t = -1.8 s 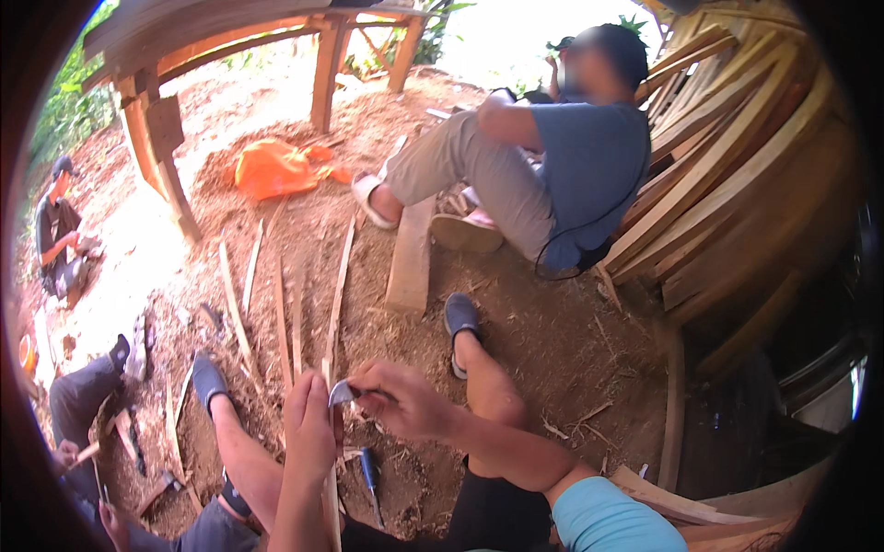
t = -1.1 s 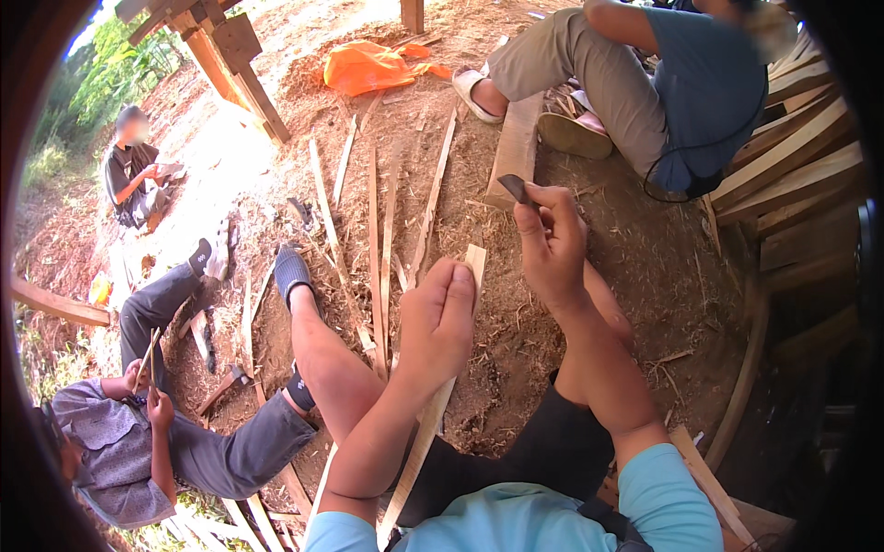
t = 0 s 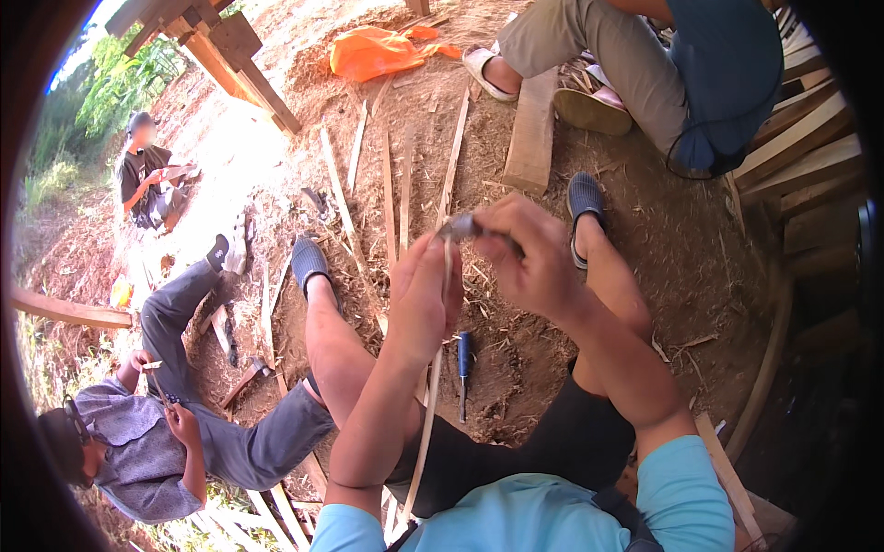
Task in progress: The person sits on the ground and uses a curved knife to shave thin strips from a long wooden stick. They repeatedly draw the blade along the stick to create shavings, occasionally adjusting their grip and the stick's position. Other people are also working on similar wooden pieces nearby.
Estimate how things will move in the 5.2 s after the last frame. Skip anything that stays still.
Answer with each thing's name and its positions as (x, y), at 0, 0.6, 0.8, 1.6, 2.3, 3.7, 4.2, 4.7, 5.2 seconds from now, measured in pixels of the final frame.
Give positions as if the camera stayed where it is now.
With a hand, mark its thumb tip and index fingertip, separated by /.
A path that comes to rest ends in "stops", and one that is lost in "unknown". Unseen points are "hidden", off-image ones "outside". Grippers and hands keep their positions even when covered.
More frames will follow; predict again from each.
long flat wooden stick: (432, 386) (410, 395) (412, 395) (426, 385) (416, 386) (411, 387) (431, 380) (404, 385) (414, 383)
curved carving knife: (477, 226) (458, 264) (459, 273) (465, 262) (465, 257) (463, 266) (473, 238) (472, 250) (480, 249)
left hand: (449, 248)/(468, 274) (409, 247)/(429, 270) (424, 255)/(441, 275) (423, 255)/(437, 278) (424, 245)/(439, 273) (420, 237)/(446, 274) (432, 230)/(458, 270) (398, 234)/(413, 236) (417, 233)/(437, 247)
right hand: (484, 230)/(490, 215) (458, 280)/(460, 262) (461, 280)/(463, 265) (469, 274)/(473, 258) (467, 276)/(468, 255) (464, 280)/(462, 262) (483, 237)/(488, 224) (476, 264)/(483, 242) (483, 261)/(488, 241)

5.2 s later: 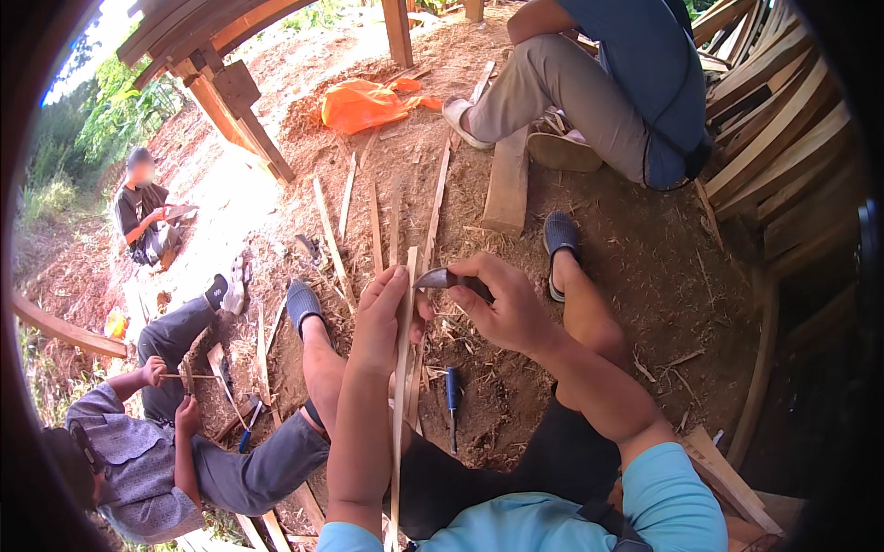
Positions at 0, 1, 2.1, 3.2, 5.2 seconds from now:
long flat wooden stick: (399, 397) (411, 393) (405, 395) (414, 409) (418, 384)
curved carving knife: (452, 279) (450, 262) (461, 240) (477, 200) (446, 268)
left hand: (399, 268)/(416, 279) (423, 276)/(433, 281) (426, 282)/(436, 288) (433, 293)/(441, 304) (421, 269)/(440, 297)
right hand: (455, 288)/(458, 272) (463, 263)/(468, 251) (467, 244)/(472, 234) (475, 211)/(481, 201) (457, 270)/(460, 254)

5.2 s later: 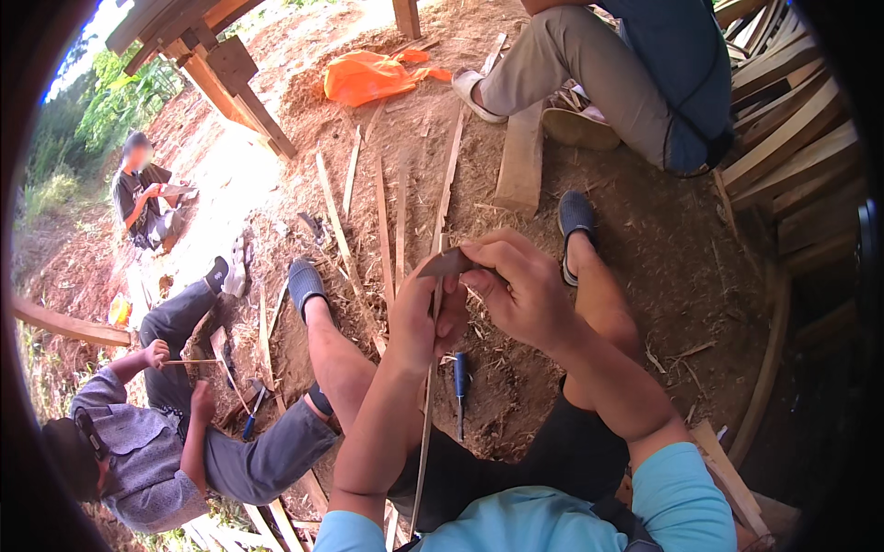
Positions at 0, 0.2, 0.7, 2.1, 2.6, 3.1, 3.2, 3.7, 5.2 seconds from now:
long flat wooden stick: (430, 389) (456, 413) (420, 386) (432, 419) (419, 403) (434, 395) (440, 394) (430, 391) (448, 409)
curved carving knife: (463, 261) (542, 194) (477, 252) (537, 181) (469, 266) (497, 222) (544, 174) (465, 259) (488, 202)
left hand: (433, 261)/(454, 292) (499, 288)/(505, 306) (435, 251)/(449, 262) (463, 283)/(464, 303) (436, 278)/(451, 283) (450, 273)/(460, 273) (451, 272)/(463, 274) (442, 269)/(451, 259) (454, 280)/(461, 282)
right hand: (475, 263)/(479, 245) (529, 208)/(540, 191) (478, 270)/(483, 247) (523, 205)/(528, 190) (475, 277)/(475, 258) (507, 232)/(512, 213) (526, 204)/(532, 186) (474, 272)/(473, 252) (487, 223)/(482, 204)

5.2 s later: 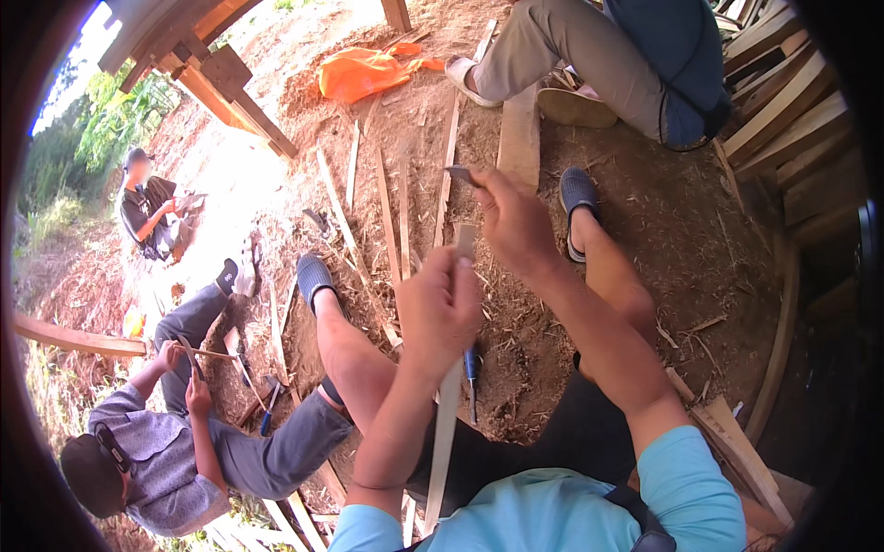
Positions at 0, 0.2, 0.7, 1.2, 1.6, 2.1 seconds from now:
long flat wooden stick: (449, 386) (422, 379) (426, 378) (442, 381) (415, 372) (428, 361)
curved carving knife: (474, 178) (462, 216) (434, 237) (491, 152) (459, 222) (455, 231)
left hand: (445, 257)/(454, 259) (424, 248)/(435, 254) (419, 249)/(420, 268) (438, 255)/(443, 269) (410, 235)/(437, 252) (414, 236)/(438, 255)
right hand: (474, 199)/(469, 181) (473, 223)/(465, 205) (449, 248)/(439, 229) (482, 173)/(482, 160) (469, 234)/(466, 213) (471, 239)/(464, 225)

